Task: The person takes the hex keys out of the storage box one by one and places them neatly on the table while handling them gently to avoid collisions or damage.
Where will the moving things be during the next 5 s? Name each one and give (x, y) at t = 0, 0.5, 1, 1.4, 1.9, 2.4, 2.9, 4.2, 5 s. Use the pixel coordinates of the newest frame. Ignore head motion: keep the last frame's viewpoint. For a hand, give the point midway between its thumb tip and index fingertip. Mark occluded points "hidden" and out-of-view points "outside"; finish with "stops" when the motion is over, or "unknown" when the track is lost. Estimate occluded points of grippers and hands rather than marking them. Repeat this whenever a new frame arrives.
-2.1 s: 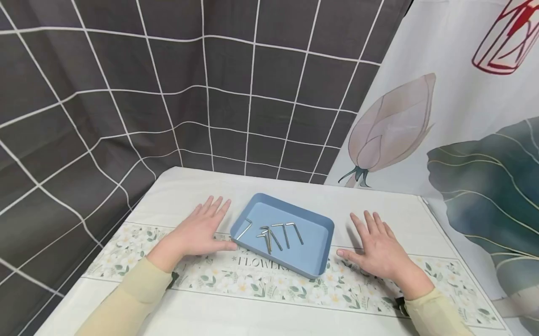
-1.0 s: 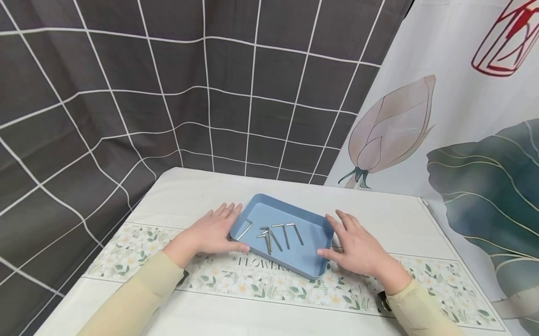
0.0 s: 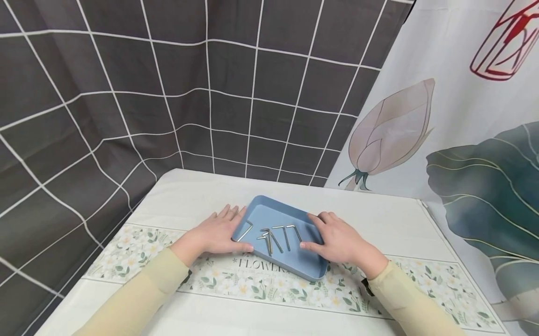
right hand: (308, 230) (305, 229) (303, 232) (302, 238) stops

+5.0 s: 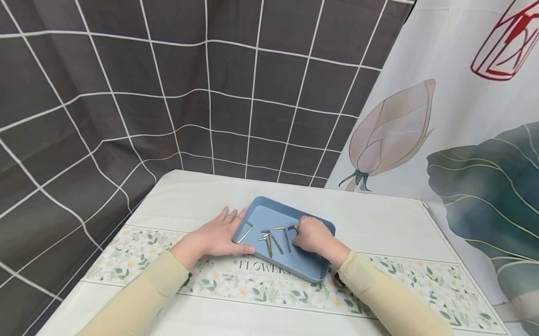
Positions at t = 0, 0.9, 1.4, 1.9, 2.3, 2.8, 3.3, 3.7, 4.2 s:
silver L-shaped hex key: (296, 230) (313, 222) (327, 219) (344, 219) (353, 219) (361, 219) (361, 219) (360, 218) (356, 217)
right hand: (302, 241) (320, 231) (334, 226) (350, 228) (361, 232) (370, 231) (369, 231) (368, 230) (365, 230)

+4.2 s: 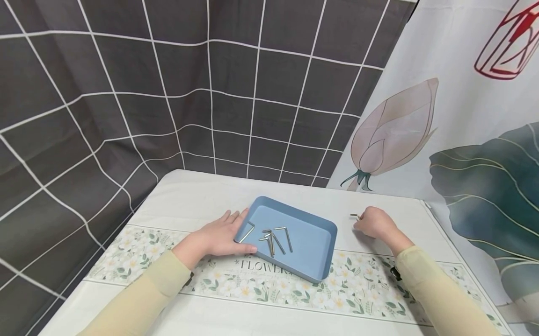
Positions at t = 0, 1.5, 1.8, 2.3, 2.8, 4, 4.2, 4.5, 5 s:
right hand: (366, 230) (361, 233) (361, 233) (361, 233) (361, 233) (355, 226) (350, 219) (342, 217) (325, 220)

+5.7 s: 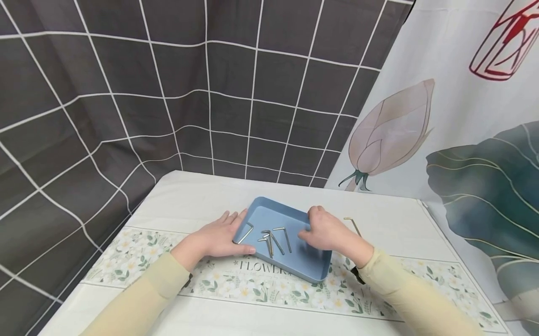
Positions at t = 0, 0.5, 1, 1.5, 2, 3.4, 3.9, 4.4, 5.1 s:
right hand: (310, 228) (303, 232) (299, 233) (295, 236) (291, 238) stops

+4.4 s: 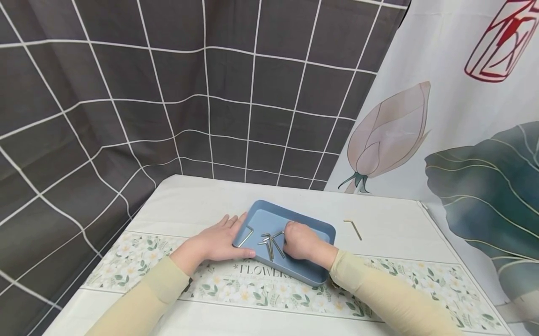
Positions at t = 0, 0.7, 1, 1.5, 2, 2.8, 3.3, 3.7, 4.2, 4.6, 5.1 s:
silver L-shaped hex key: (283, 233) (285, 234) (285, 234) (288, 235) (293, 233) (309, 226) (322, 222) (332, 218) (345, 214) (353, 212) (358, 213)
right hand: (291, 245) (292, 245) (293, 244) (295, 246) (301, 243) (315, 235) (329, 231) (339, 226) (352, 222) (359, 220) (367, 223)

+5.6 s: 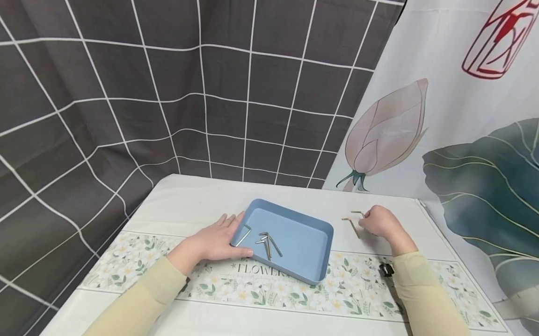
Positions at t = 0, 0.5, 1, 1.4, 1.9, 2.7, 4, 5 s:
right hand: (371, 226) (372, 229) (373, 230) (373, 231) (374, 233) (371, 231) (329, 214) (304, 225)

